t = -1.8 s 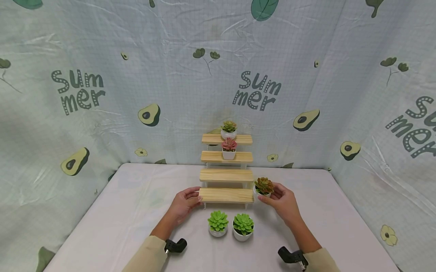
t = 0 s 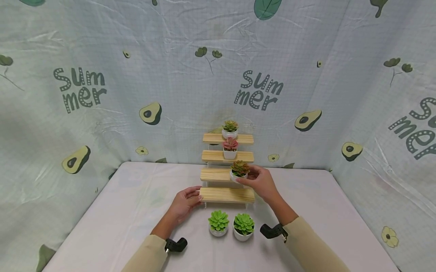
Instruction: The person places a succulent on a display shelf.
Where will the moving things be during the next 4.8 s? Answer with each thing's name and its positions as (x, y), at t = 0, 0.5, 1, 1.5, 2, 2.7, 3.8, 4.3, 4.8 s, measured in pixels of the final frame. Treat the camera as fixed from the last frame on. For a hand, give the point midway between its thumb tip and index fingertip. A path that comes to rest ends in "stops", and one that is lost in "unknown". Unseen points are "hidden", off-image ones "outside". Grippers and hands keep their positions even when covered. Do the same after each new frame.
brownish-green succulent in white pot: (239, 172) (234, 168) (230, 168) stops
right hand: (236, 172) (231, 169) (227, 169) (226, 170) (227, 169) (229, 168) (243, 194) (241, 211) (238, 221)

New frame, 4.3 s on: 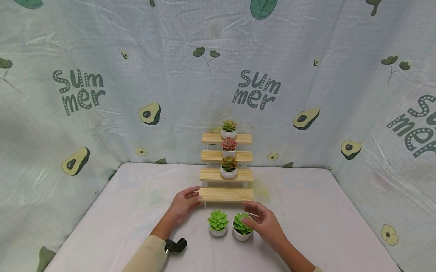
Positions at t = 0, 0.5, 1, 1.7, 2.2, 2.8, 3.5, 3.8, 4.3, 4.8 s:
green succulent in larger white pot: (243, 227) (243, 227) (243, 227) (243, 226) (243, 226) (243, 226) (241, 217) (239, 212) (233, 203) (230, 198)
right hand: (240, 210) (237, 221) (237, 222) (237, 223) (238, 224) (238, 224) (236, 216) (235, 210) (230, 202) (226, 196)

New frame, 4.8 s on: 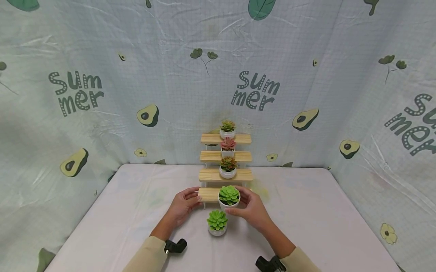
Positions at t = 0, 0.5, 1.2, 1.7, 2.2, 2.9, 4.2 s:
green succulent in larger white pot: (229, 198) (220, 194) (211, 190) stops
right hand: (225, 196) (217, 193) (209, 190) (207, 190) (206, 190) (210, 191) (213, 221)

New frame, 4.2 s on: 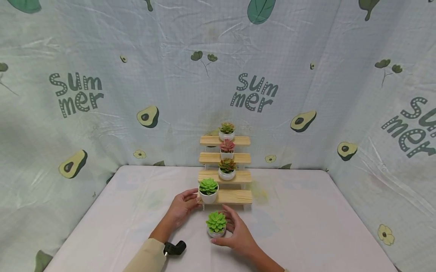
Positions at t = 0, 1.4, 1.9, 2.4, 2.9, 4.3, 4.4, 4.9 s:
green succulent in smaller white pot: (216, 224) (216, 225) (219, 224) (225, 220) (230, 213) (238, 192) stops
right hand: (214, 220) (211, 226) (215, 224) (220, 221) (226, 212) (235, 193) stops

